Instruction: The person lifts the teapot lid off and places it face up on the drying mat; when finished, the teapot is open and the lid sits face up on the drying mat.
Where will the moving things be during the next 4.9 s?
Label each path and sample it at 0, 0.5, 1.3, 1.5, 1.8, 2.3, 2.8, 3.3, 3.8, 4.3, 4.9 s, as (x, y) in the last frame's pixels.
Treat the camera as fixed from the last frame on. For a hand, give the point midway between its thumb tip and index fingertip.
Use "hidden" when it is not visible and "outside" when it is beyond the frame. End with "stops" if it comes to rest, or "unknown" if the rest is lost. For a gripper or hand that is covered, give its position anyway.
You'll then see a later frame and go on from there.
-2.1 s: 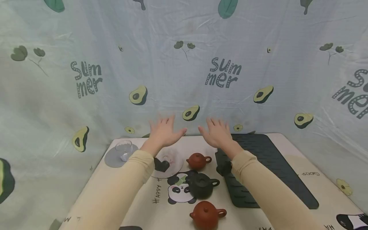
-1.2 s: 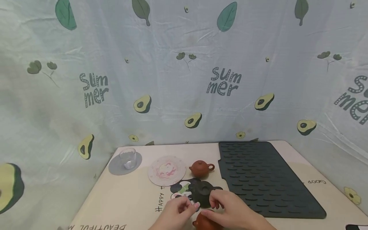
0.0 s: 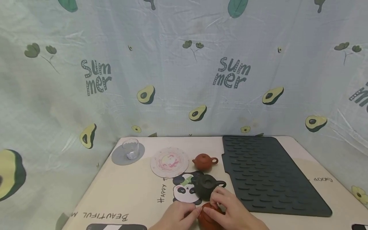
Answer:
red-brown clay teapot lid: (212, 210) (220, 193) (232, 185) (234, 186) (234, 185) (236, 180) (241, 180) (243, 179) (244, 176) (247, 175) (247, 173)
right hand: (207, 208) (216, 186) (226, 173) (228, 174) (226, 177) (225, 175) (234, 176) (232, 178) (234, 172) (237, 168) (241, 169)

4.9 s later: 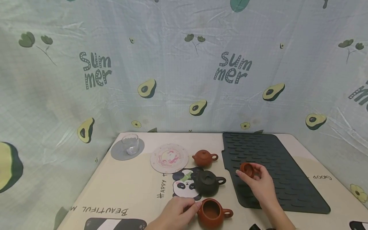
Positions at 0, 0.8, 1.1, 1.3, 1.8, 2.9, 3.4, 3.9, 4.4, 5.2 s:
red-brown clay teapot lid: (247, 170) (249, 169) (251, 168) (253, 168) (257, 167) (271, 165) (278, 166) (281, 165) (289, 166) (299, 169)
right hand: (241, 165) (244, 164) (247, 164) (250, 164) (255, 164) (270, 163) (277, 165) (279, 164) (288, 165) (299, 168)

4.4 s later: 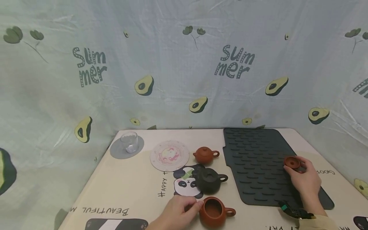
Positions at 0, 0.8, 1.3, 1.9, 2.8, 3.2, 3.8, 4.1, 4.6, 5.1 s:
red-brown clay teapot lid: (292, 163) (302, 165) stops
left hand: (197, 208) (197, 208) (197, 208) (197, 207) (197, 207) (198, 207) (191, 196) (190, 188) (190, 174) (191, 177)
right hand: (291, 161) (302, 164) (303, 163) (303, 164) (305, 165) (304, 161) (263, 157) (246, 158) (218, 162) (206, 172)

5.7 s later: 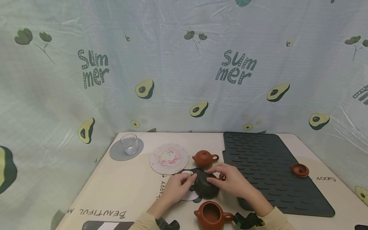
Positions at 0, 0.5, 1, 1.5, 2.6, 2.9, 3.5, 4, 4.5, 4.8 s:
black clay teapot lid: (206, 179) (207, 178) (207, 178) (207, 178) (208, 176) (208, 175) (209, 173) (210, 172) (210, 170) (213, 167)
right hand: (204, 176) (205, 177) (204, 178) (204, 178) (205, 175) (205, 173) (206, 170) (207, 166) (209, 165) (211, 161)

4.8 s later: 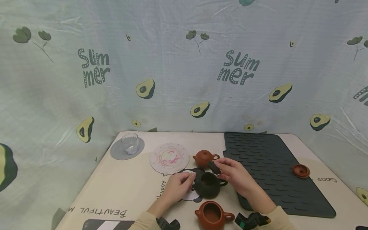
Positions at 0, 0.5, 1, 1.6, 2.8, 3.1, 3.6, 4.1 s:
black clay teapot lid: (214, 168) (217, 162) (220, 162) (223, 163) stops

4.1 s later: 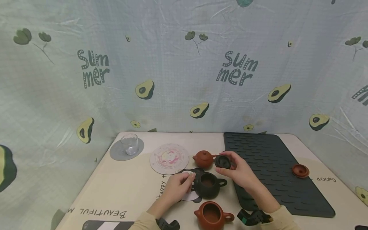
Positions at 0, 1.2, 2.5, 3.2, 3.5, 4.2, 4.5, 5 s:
black clay teapot lid: (223, 162) (230, 159) (239, 156) (246, 157) (248, 157) (251, 156) (253, 156) (257, 158)
right hand: (216, 160) (223, 157) (232, 152) (238, 154) (240, 153) (245, 152) (246, 153) (250, 155)

